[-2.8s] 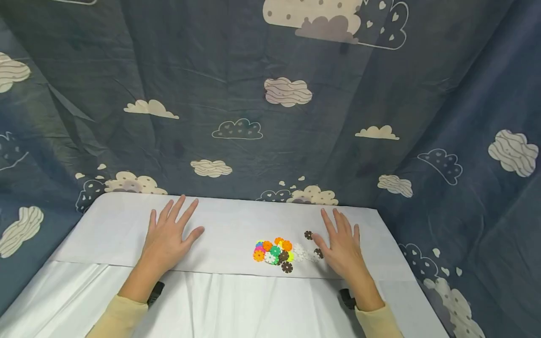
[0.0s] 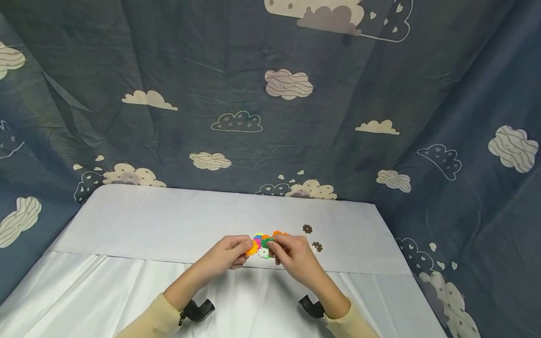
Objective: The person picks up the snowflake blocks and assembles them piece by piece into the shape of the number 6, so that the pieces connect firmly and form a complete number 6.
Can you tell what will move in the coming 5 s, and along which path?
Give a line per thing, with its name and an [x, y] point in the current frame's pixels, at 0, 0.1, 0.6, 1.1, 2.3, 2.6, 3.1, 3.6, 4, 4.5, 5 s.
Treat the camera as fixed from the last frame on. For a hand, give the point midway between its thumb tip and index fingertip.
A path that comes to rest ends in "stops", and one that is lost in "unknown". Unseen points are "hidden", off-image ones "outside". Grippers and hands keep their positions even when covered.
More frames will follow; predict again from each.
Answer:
orange snowflake block: [253, 249] [254, 250] [254, 256] [256, 266] [257, 253] [256, 258] [248, 262] [248, 261] hidden hidden hidden
dark green snowflake block: [266, 243] [265, 244] [265, 251] [266, 260] [264, 245] [263, 251] [253, 251] [253, 251] [254, 248] [257, 250] [254, 252]
white snowflake block: hidden hidden hidden hidden hidden hidden [276, 250] [276, 250] [273, 242] [265, 245] [260, 246]
left hand: [258, 249] [259, 250] [261, 256] [264, 265] [264, 254] [271, 255] [264, 253] stops
right hand: [275, 249] [274, 249] [275, 255] [278, 265] [276, 242] [274, 250] [287, 239] [286, 250] [283, 245] [277, 247] [271, 249]

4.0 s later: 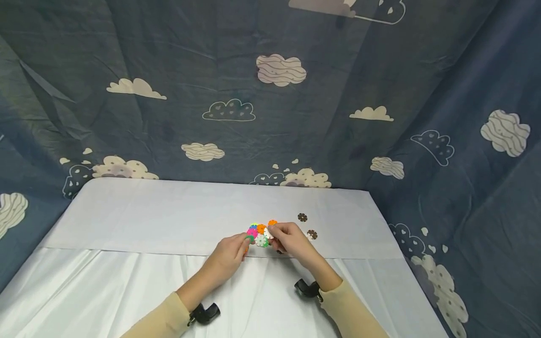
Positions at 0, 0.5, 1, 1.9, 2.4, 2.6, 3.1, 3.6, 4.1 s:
orange snowflake block: hidden hidden hidden [243, 256] [243, 257] [243, 258] [243, 261] [244, 264] [248, 267]
dark green snowflake block: [249, 238] [253, 241] [249, 243] [244, 247] [244, 247] [244, 248] [244, 251] [247, 254] [250, 256]
white snowflake block: [268, 233] [260, 236] [256, 237] [247, 237] [248, 238] [248, 239] [250, 242] [252, 247] [253, 247]
brown snowflake block: hidden hidden hidden [279, 237] [286, 231] [281, 233] [262, 236] [258, 241] [259, 241]
right hand: [278, 235] [272, 237] [266, 240] [299, 217] [287, 236] [288, 235] [271, 237] [266, 243] [270, 233]

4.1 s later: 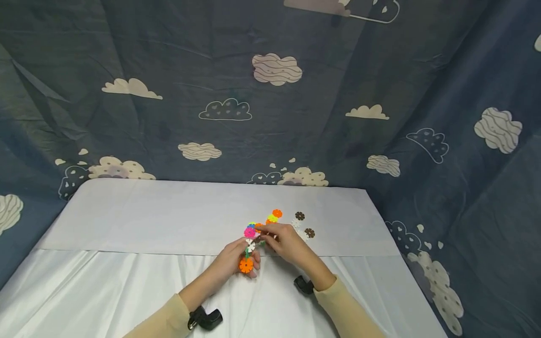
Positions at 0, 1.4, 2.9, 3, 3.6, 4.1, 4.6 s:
orange snowflake block: [246, 266] [239, 268] [242, 270] [242, 268] [239, 270] [237, 272] [239, 275]
dark green snowflake block: [248, 254] [241, 256] [244, 260] [243, 260] [236, 260] [236, 262] [238, 265]
white snowflake block: [251, 246] [246, 249] hidden hidden [238, 253] stops
brown snowflake block: [257, 239] [249, 239] hidden hidden [242, 244] stops
brown snowflake block: hidden [265, 234] [255, 238] [254, 236] [247, 236] stops
right hand: [267, 232] [274, 236] [266, 241] [267, 237] [280, 231] [281, 239] [274, 234]

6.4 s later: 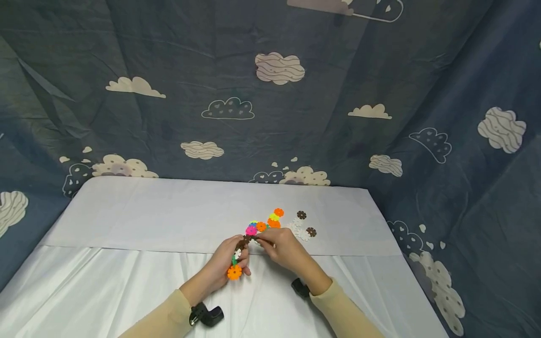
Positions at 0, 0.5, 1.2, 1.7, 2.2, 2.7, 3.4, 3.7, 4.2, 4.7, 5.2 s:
orange snowflake block: [234, 272] [234, 273] [235, 275] [239, 274] [242, 275] [241, 277] [241, 277] [240, 278] [240, 280] [240, 281] [244, 278]
white snowflake block: [238, 253] [238, 254] [238, 255] [236, 255] [238, 257] hidden hidden hidden hidden [240, 264] [240, 260]
light green snowflake block: [265, 241] [265, 241] [265, 241] [265, 241] [265, 241] [267, 236] [273, 236] [271, 233] [262, 232] [257, 235] [254, 233]
right hand: [263, 240] [265, 237] [262, 241] [283, 218] [268, 239] [272, 237] [276, 236] [278, 236] [274, 235] [268, 239] [265, 236]

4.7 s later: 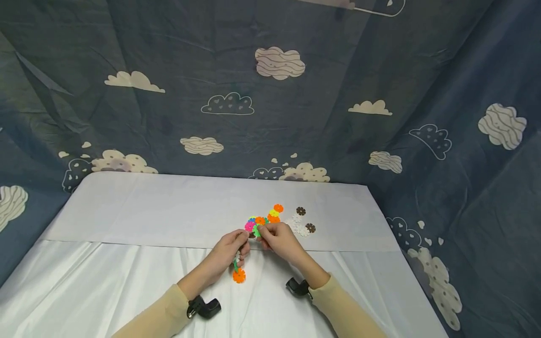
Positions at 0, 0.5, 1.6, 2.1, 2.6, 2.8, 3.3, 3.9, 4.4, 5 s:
orange snowflake block: [239, 276] [244, 273] [261, 259] [262, 259] [263, 259] [266, 262] [270, 270] [260, 283] [259, 283] [253, 289]
dark green snowflake block: [236, 267] [240, 264] [252, 259] [252, 261] [252, 261] [256, 263] [261, 271] [251, 278] [249, 279] [244, 282]
white snowflake block: [239, 260] [239, 255] [243, 259] [243, 260] [243, 259] [246, 262] [251, 271] [242, 274] [241, 275] [237, 277]
brown snowflake block: hidden hidden [237, 252] [237, 252] [237, 252] [241, 254] [247, 262] [242, 263] stops
brown snowflake block: hidden hidden [238, 245] [238, 245] [238, 245] [240, 248] [243, 254] stops
brown snowflake block: [252, 235] hidden [239, 238] [240, 238] [240, 238] hidden hidden hidden hidden hidden
light green snowflake block: [257, 231] [254, 229] [240, 226] [241, 228] [242, 227] [244, 230] [248, 234] [249, 237] stops
brown snowflake block: [310, 227] [310, 227] [310, 227] [310, 227] [310, 225] [314, 224] [285, 221] [262, 231] [258, 234] [256, 236]
right hand: [268, 235] [265, 232] [266, 253] [307, 221] [319, 226] [322, 226] [295, 222] [273, 233] [268, 234] [264, 237]

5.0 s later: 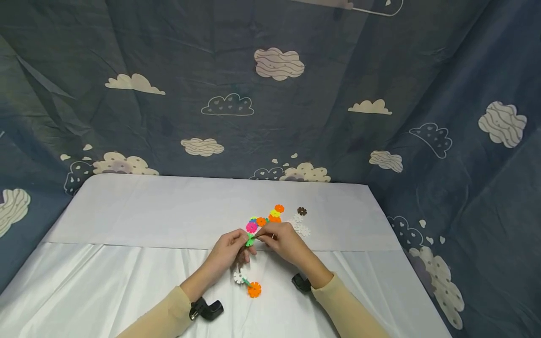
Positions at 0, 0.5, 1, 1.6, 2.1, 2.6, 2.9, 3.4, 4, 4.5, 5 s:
orange snowflake block: [254, 289] [262, 284] [265, 283] [267, 277] [264, 279] [263, 284] [263, 285] [262, 283] [262, 282] [262, 284] [263, 287]
dark green snowflake block: [246, 283] [253, 280] [256, 280] [257, 275] [254, 277] [253, 281] stops
light green snowflake block: [250, 240] [249, 238] [247, 239] [242, 237] [243, 239] [244, 240] [245, 241] [240, 236] [240, 237] [239, 237] [246, 240]
brown snowflake block: [257, 237] [257, 233] hidden hidden [247, 231] [249, 233] [251, 234] [251, 233] hidden hidden [251, 233]
right hand: [265, 237] [266, 234] [268, 227] [267, 235] [276, 233] [272, 230] stops

